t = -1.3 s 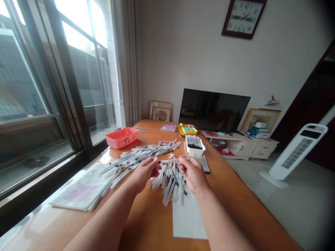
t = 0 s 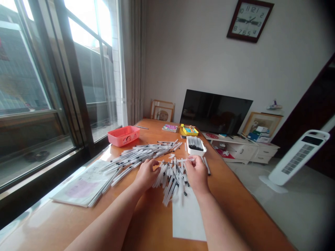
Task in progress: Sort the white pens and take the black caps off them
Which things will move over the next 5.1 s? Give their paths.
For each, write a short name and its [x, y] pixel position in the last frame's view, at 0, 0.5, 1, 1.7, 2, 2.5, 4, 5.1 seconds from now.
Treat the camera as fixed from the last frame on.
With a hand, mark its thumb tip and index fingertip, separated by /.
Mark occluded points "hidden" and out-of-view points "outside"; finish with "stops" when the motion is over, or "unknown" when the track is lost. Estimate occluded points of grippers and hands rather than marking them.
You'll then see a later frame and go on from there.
white pen: [184, 160] [175, 166] [200, 156] [211, 158] [201, 155] hidden [176, 159] [174, 163]
left hand: [160, 168]/[160, 166] [166, 175]/[167, 169] [169, 174]/[170, 167] [146, 163]/[148, 161] [138, 165]/[142, 164] [141, 165]/[144, 166] [168, 165]/[166, 168] [170, 165]/[167, 176]
right hand: [187, 160]/[188, 160] [173, 167]/[174, 168] [202, 154]/[201, 153] [206, 157]/[207, 156] [197, 153]/[199, 153] unknown

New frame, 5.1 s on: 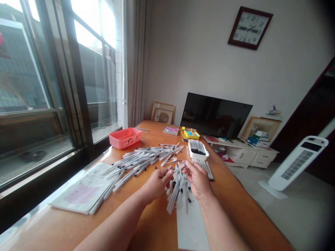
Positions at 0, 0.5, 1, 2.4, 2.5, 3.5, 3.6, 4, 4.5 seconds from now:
white pen: [179, 168] [178, 169] [180, 169] [180, 169] [180, 170] [171, 169] [170, 170] [169, 172] [187, 157]
left hand: [175, 170]/[172, 181] [175, 170]/[174, 181] [176, 173]/[173, 183] [173, 172]/[168, 185] [173, 172]/[168, 186] [168, 173]/[167, 178] [168, 174]/[167, 177] [163, 158]/[170, 169] [158, 156]/[164, 161]
right hand: [186, 161]/[184, 163] [186, 161]/[181, 163] [185, 162]/[184, 171] [182, 165]/[180, 171] [182, 165]/[180, 174] [179, 172]/[176, 164] [175, 175]/[171, 164] [172, 174]/[170, 173] [183, 162]/[181, 162]

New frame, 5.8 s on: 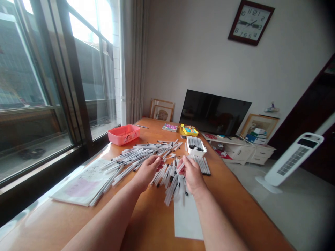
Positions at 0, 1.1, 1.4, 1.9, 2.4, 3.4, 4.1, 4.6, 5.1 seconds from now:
white pen: [184, 164] [156, 170] [172, 166] [175, 165] [175, 164] [175, 164] [176, 165] [177, 165] [175, 160]
left hand: [163, 157]/[164, 161] [143, 148]/[145, 153] [161, 158]/[158, 162] [160, 164]/[158, 154] [143, 166]/[143, 165] [149, 163]/[146, 167] [169, 168]/[166, 173] [178, 166]/[175, 173] [164, 159]/[165, 161]
right hand: [185, 155]/[181, 162] [158, 173]/[160, 182] [170, 169]/[170, 166] [173, 166]/[174, 162] [175, 165]/[173, 163] [175, 166]/[173, 165] [185, 154]/[180, 160] stops

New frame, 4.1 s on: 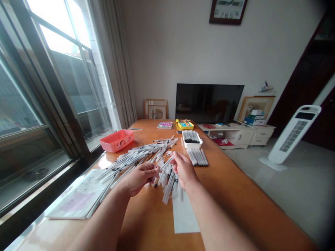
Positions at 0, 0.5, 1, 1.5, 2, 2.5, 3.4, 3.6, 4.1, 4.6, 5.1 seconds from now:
white pen: [167, 163] [167, 163] [167, 158] [148, 163] [153, 164] [153, 164] [156, 164] [155, 164] [153, 163] [157, 164] [181, 156]
left hand: [160, 168]/[158, 173] [167, 164]/[166, 172] [154, 159]/[157, 161] [146, 157]/[147, 156] [149, 157]/[149, 156] [148, 156]/[146, 159] [148, 156]/[148, 159] [148, 156]/[148, 160] [145, 154]/[144, 160] [147, 156]/[145, 160] [142, 156]/[141, 160]
right hand: [174, 151]/[172, 158] [172, 152]/[171, 159] [175, 153]/[172, 157] [159, 166]/[159, 176] [155, 163]/[156, 173] [155, 162]/[158, 171] [158, 163]/[159, 169] [156, 165]/[159, 169] [158, 166]/[161, 168] [161, 162]/[167, 162] [177, 155]/[181, 155]

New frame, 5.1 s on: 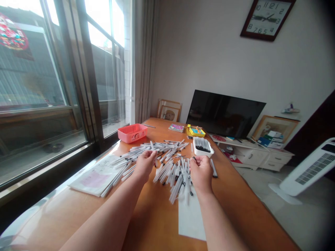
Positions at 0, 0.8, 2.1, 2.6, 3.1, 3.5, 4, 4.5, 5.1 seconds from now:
white pen: [195, 160] [181, 163] [165, 155] [167, 164] [171, 167] [180, 167] [170, 160] [177, 156] [178, 156]
left hand: [158, 151]/[156, 155] [152, 165]/[153, 165] [168, 156]/[168, 154] [167, 154]/[164, 159] [156, 147]/[150, 153] [163, 151]/[160, 156] [165, 152]/[167, 150] [167, 153]/[167, 158] [168, 153]/[166, 161]
right hand: [191, 158]/[195, 159] [180, 166]/[178, 164] [169, 165]/[167, 174] [170, 168]/[171, 175] [172, 166]/[172, 173] [179, 166]/[176, 168] [174, 161]/[171, 169] [188, 155]/[186, 159] [190, 154]/[186, 155]

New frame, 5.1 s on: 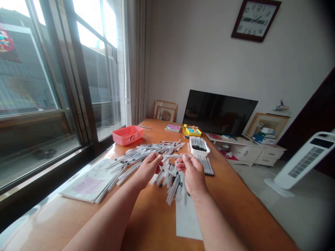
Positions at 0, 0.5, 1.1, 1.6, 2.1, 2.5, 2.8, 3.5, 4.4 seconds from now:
white pen: [173, 157] [174, 158] [172, 158] [173, 157] [173, 158] [183, 158] [188, 157] [185, 156] [179, 160]
left hand: [164, 154]/[162, 163] [164, 154]/[162, 166] [161, 153]/[160, 166] [161, 153]/[161, 164] [163, 156]/[161, 165] [162, 164]/[161, 165] [157, 164]/[157, 160] [142, 165]/[142, 165] [157, 166]/[155, 168]
right hand: [185, 154]/[182, 156] [186, 154]/[183, 155] [186, 154]/[182, 155] [186, 155]/[183, 156] [186, 154]/[184, 157] [189, 155]/[188, 158] [195, 155]/[194, 154] [190, 156]/[191, 152] [179, 162]/[177, 162]

